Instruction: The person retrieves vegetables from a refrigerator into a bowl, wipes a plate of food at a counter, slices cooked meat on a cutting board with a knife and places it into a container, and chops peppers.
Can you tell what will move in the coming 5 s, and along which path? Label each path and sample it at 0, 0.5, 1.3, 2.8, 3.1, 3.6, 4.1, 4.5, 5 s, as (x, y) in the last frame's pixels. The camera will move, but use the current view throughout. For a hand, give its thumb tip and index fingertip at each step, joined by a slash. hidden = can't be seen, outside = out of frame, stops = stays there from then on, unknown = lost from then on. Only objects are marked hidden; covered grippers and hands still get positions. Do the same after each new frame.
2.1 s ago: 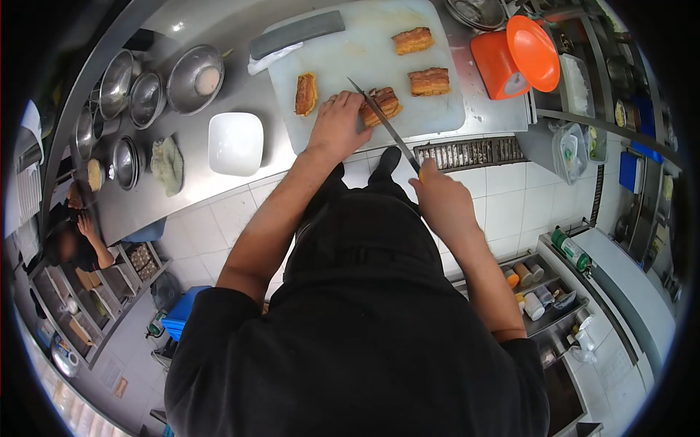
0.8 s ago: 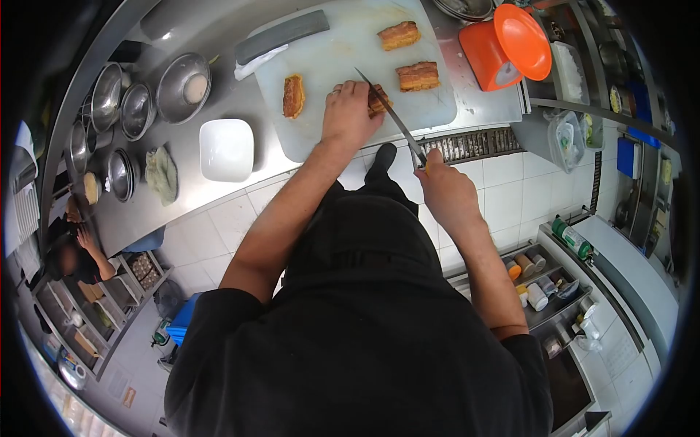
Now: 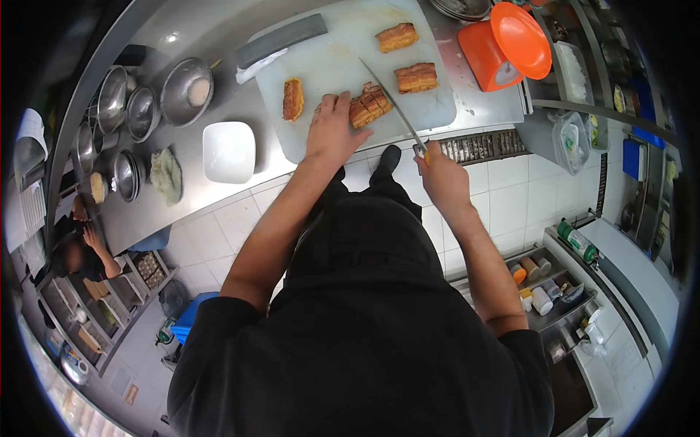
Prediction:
yellow-handled knife: (404, 118) (408, 115) (468, 108) (354, 130) (329, 110) (336, 128) (321, 116) (330, 123) (314, 108)
browned pork belly piece: (370, 106) (371, 99) (416, 74) stops
narrow golden pork belly piece: (293, 99) (293, 99) (293, 99) (324, 106) stops
left hand: (366, 130)/(348, 95) (373, 117)/(364, 86) (393, 93)/(370, 54) (324, 121)/(314, 106) (324, 121)/(313, 107) (317, 127)/(307, 114) (316, 124)/(305, 110) (316, 125)/(309, 113) (317, 126)/(310, 113)
right hand: (417, 159)/(432, 156) (420, 161)/(436, 157) (462, 144)/(477, 147) (385, 169)/(397, 157) (355, 140)/(367, 128) (366, 164)/(380, 154) (349, 149)/(361, 138) (359, 160)/(373, 150) (340, 143)/(352, 134)

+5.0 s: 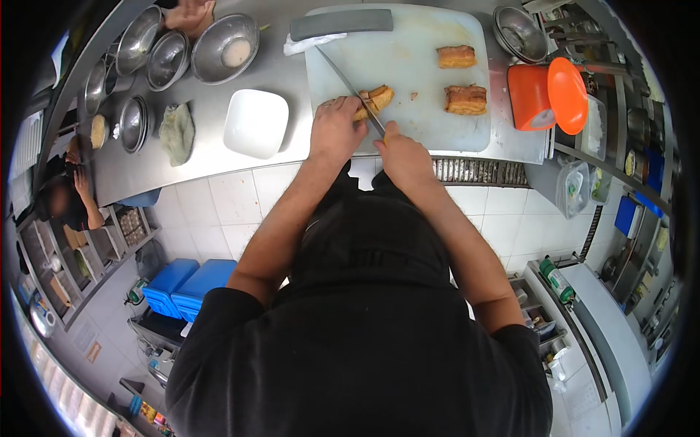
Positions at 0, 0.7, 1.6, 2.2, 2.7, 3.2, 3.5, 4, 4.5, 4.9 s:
yellow-handled knife: (362, 102) (420, 113) (411, 125) (382, 92) (415, 103) (416, 115) stops
narrow golden pork belly piece: (372, 103) (366, 102) (377, 98) (378, 96) (383, 102) (367, 110) (364, 114) (362, 112) (369, 108) (464, 51)
left hand: (361, 121)/(358, 106) (183, 137)/(171, 139) (377, 109)/(371, 94) (380, 108)/(375, 92) (388, 112)/(388, 93) (363, 133)/(351, 96) (363, 123)/(360, 102) (364, 124)/(357, 101) (376, 115)/(370, 96) (463, 59)/(460, 41)
right hand: (379, 144)/(392, 138) (423, 151)/(441, 142) (431, 174)/(448, 165) (399, 133)/(415, 127) (427, 154)/(440, 139) (392, 125)/(388, 94) (379, 119)/(364, 95) (380, 117)/(373, 97) (390, 112)/(388, 98) (476, 59)/(471, 42)

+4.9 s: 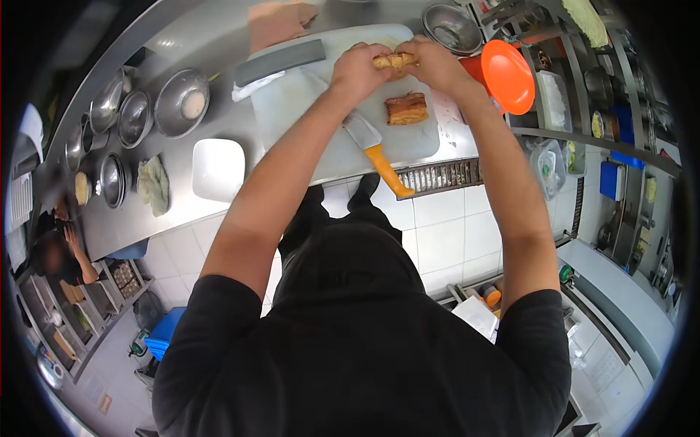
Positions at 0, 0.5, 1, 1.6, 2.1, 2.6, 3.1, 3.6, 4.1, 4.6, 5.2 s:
browned pork belly piece: (406, 106) (406, 106) (406, 106) (407, 110) (408, 113) (407, 112) (373, 106) (222, 184) (222, 176) stops
narrow golden pork belly piece: (393, 61) (390, 64) (396, 64) (414, 100) (414, 99) (412, 97) (370, 90) (204, 174) (205, 163) stops
browned pork belly piece: (396, 73) (390, 75) (393, 73) (408, 109) (409, 106) (408, 105) (371, 98) (215, 179) (215, 169) stops
browned pork belly piece: (408, 118) (408, 118) (408, 118) (409, 121) (409, 123) (408, 122) (376, 117) (228, 191) (227, 184) stops
left hand: (393, 70)/(387, 52) (383, 82)/(380, 55) (386, 79)/(385, 52) (401, 119)/(402, 83) (398, 94)/(393, 90) (395, 91)/(388, 105) (339, 90)/(341, 100) (185, 188)/(202, 185) (191, 168)/(206, 183) (194, 174)/(207, 183) (156, 192)/(145, 189)
right hand: (406, 67)/(398, 51) (409, 76)/(398, 47) (410, 74)/(399, 53) (430, 115)/(421, 86) (433, 100)/(430, 89) (435, 96)/(425, 92) (391, 79)/(382, 77) (204, 158)/(217, 148) (203, 152)/(221, 151) (207, 150)/(223, 152) (232, 151)/(244, 153)

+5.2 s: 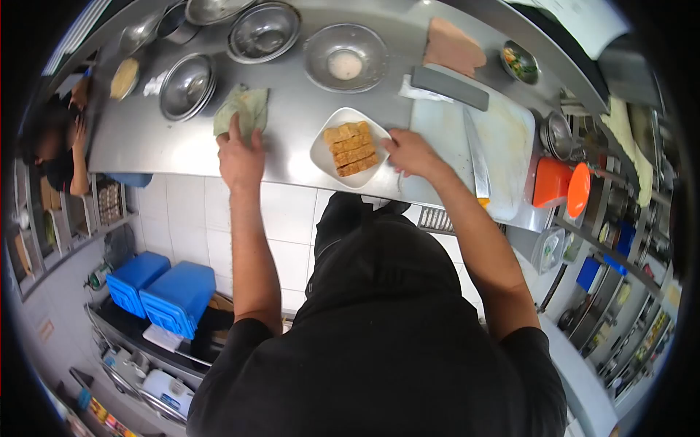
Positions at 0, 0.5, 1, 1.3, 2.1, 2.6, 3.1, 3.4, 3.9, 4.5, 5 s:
browned pork belly piece: (354, 155) (389, 194) (455, 343) (451, 382) (470, 399) (488, 398) hidden hidden hidden hidden hidden
narrow golden pork belly piece: (347, 132) (392, 166) (467, 341) (456, 387) (471, 405) (490, 403) hidden hidden hidden hidden hidden
browned pork belly piece: (351, 144) (390, 180) (461, 342) (453, 384) (471, 402) (489, 400) hidden hidden hidden hidden hidden
browned pork belly piece: (358, 166) (387, 207) (449, 344) (448, 379) (470, 396) (487, 396) hidden hidden hidden hidden hidden
white square bowl: (350, 147) (392, 184) (460, 345) (452, 383) (471, 402) (489, 400) (486, 404) hidden hidden hidden hidden
pale green cloth: (242, 113) (251, 116) (313, 134) hidden hidden hidden hidden (292, 123) stops
left hand: (258, 130)/(240, 119) (271, 123)/(255, 117) (357, 166)/(348, 150) (399, 249)/(393, 242) (506, 281)/(502, 273) (476, 319)/(471, 310) (494, 312)/(487, 307) (508, 295)/(501, 288) (534, 274)/(528, 268) (632, 235)/(633, 227) (657, 205)/(655, 197)
right hand: (385, 142)/(389, 149) (421, 191)/(415, 190) (453, 353)/(451, 345) (439, 389)/(439, 385) (462, 403)/(463, 400) (483, 399)/(483, 396) (487, 393)/(485, 394) (512, 372)/(513, 371) (528, 318)/(531, 316) (594, 288)/(594, 284) (653, 261)/(654, 258)

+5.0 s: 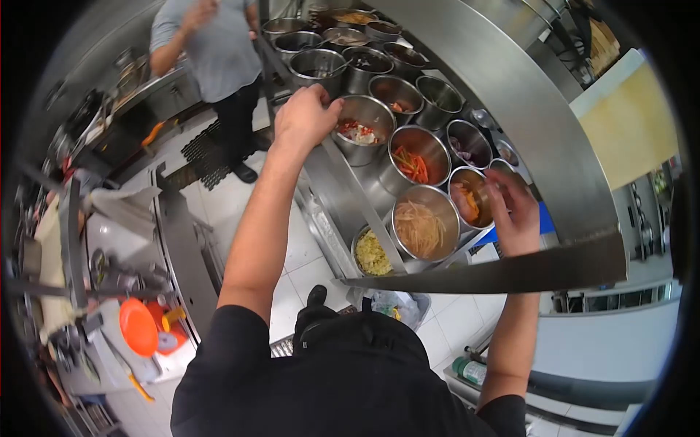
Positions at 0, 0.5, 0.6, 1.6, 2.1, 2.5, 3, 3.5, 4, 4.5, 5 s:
steel pot of chopped peppers: (395, 99) (390, 93) (392, 92) (516, 313) outside (177, 430) (127, 400) (102, 370) (90, 363) stops
left hand: (340, 104)/(323, 104) (336, 110)/(332, 105) (335, 112)/(332, 106) (300, 278)/(297, 260) outside/(304, 401) (180, 436)/(165, 404) (125, 408)/(120, 397) (94, 373)/(94, 370) (85, 370)/(90, 366) (87, 377)/(84, 372) (90, 374)/(85, 371)
right hand: (490, 188)/(492, 175) (407, 97)/(417, 112) (411, 95)/(417, 109) (527, 317)/(522, 330) outside outside/(167, 426) (134, 410)/(132, 399) (109, 377)/(112, 377) (87, 364)/(81, 356) (125, 383)/(120, 367) (125, 399)/(125, 389)

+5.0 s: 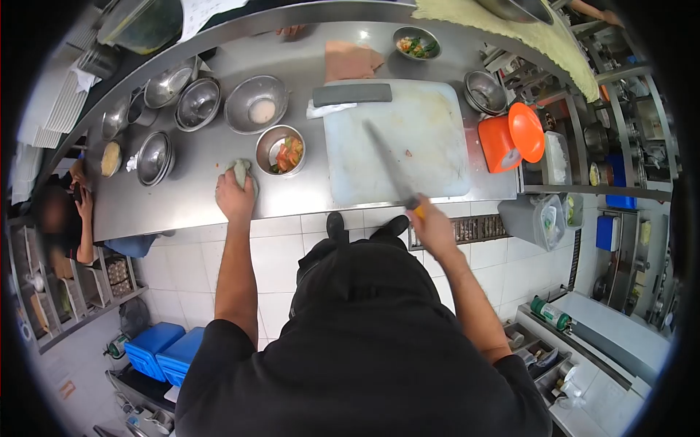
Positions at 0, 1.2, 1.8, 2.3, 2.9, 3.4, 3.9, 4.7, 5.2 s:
yellow-handled knife: (395, 175) (423, 165) (447, 231) (434, 215) (368, 198) (344, 212) (451, 177) (352, 207) (446, 192)
pale green cloth: (241, 174) (398, 177) (333, 137) (310, 191) (319, 179) (313, 184) (322, 173) (318, 185) (322, 181)
left hand: (247, 175)/(234, 169) (400, 170)/(406, 165) (352, 126)/(333, 113) (319, 184)/(303, 170) (319, 167)/(312, 164) (321, 170)/(311, 164) (322, 162)/(317, 155) (322, 171)/(313, 163) (323, 170)/(311, 159)
right hand: (410, 212)/(420, 196) (420, 196)/(425, 205) (457, 252)/(461, 261) (435, 235)/(430, 245) (374, 220)/(376, 230) (357, 227)/(363, 234) (450, 194)/(444, 206) (367, 222)/(374, 233) (445, 209)/(438, 219)

